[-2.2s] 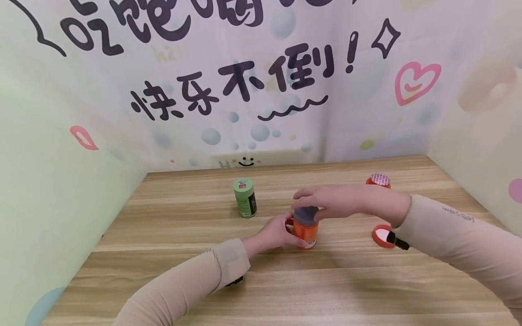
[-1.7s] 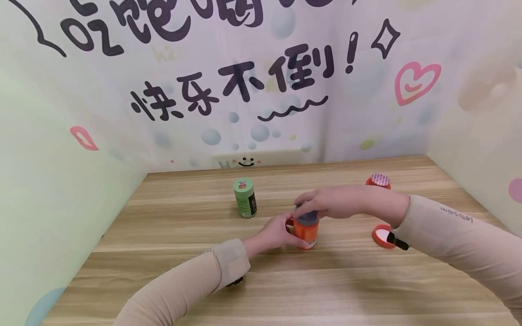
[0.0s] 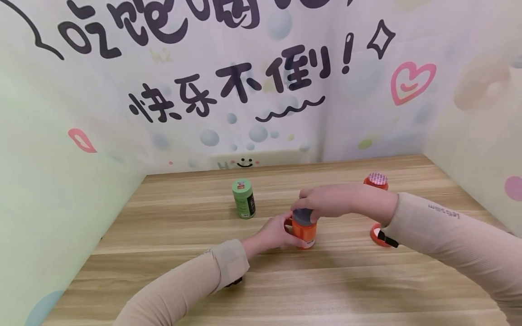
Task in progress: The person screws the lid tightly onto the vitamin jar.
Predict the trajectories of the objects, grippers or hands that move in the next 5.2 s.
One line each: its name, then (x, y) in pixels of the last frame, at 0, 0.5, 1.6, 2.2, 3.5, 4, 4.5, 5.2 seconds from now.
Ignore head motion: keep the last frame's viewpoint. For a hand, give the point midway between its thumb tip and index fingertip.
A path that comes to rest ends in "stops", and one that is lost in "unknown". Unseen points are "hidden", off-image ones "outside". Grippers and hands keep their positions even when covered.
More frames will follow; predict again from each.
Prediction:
slim orange vitamin jar: (305, 235) (305, 234) (305, 235) (305, 234) (305, 235) (305, 234) (302, 227) (309, 200)
gray screw lid: (303, 216) (302, 213) (304, 216) (303, 214) (304, 218) (304, 216) (303, 208) (311, 182)
left hand: (305, 230) (305, 228) (304, 229) (305, 230) (305, 231) (305, 230) (302, 224) (310, 200)
right hand: (302, 218) (302, 218) (304, 218) (302, 218) (303, 220) (302, 220) (330, 204) (379, 229)

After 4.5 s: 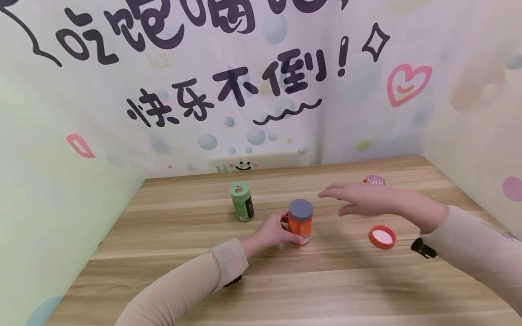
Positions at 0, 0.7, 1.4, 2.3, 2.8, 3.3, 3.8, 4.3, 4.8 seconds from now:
slim orange vitamin jar: (300, 229) (307, 202) stops
gray screw lid: (301, 210) (308, 184) stops
wide orange vitamin jar with foil seal: (374, 180) (374, 180) (374, 180) (372, 194) (372, 194) (352, 204) (320, 240) (308, 254) (306, 253)
left hand: (300, 226) (308, 202) (307, 200) (293, 212) unknown
right hand: (327, 207) (377, 230) (373, 231) (370, 187) (370, 188) (351, 196) (317, 233) (305, 248) (304, 247)

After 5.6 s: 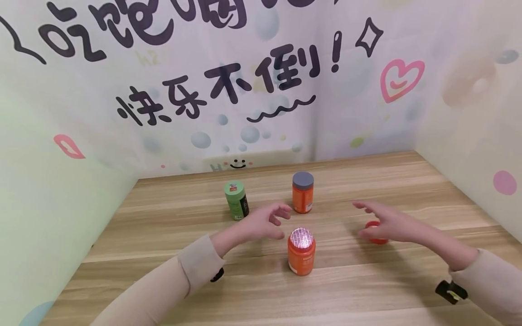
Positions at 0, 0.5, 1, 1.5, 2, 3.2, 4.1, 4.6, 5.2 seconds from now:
wide orange vitamin jar with foil seal: (301, 252) (301, 252) (302, 252) (302, 251) (296, 240) (290, 230) stops
red-orange screw lid: (376, 233) (377, 231) (377, 231) (377, 232) (376, 231) (353, 216) (310, 212) (307, 212) (300, 210)
left hand: (288, 224) (297, 243) (299, 245) (303, 244) (296, 233) (291, 221) stops
right hand: (354, 219) (371, 230) (372, 231) (373, 233) (373, 233) (351, 217) (309, 214) (306, 213) (299, 212)

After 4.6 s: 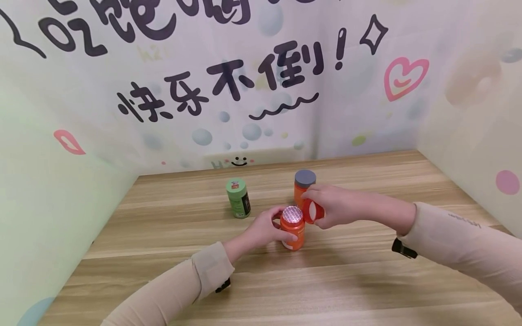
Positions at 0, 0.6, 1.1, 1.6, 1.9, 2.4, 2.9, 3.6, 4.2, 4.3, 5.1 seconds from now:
red-orange screw lid: (313, 211) (306, 209) (296, 210) (293, 213) (293, 214) (293, 215) (293, 214) (292, 214) stops
right hand: (309, 212) (302, 211) (293, 215) (288, 215) stops

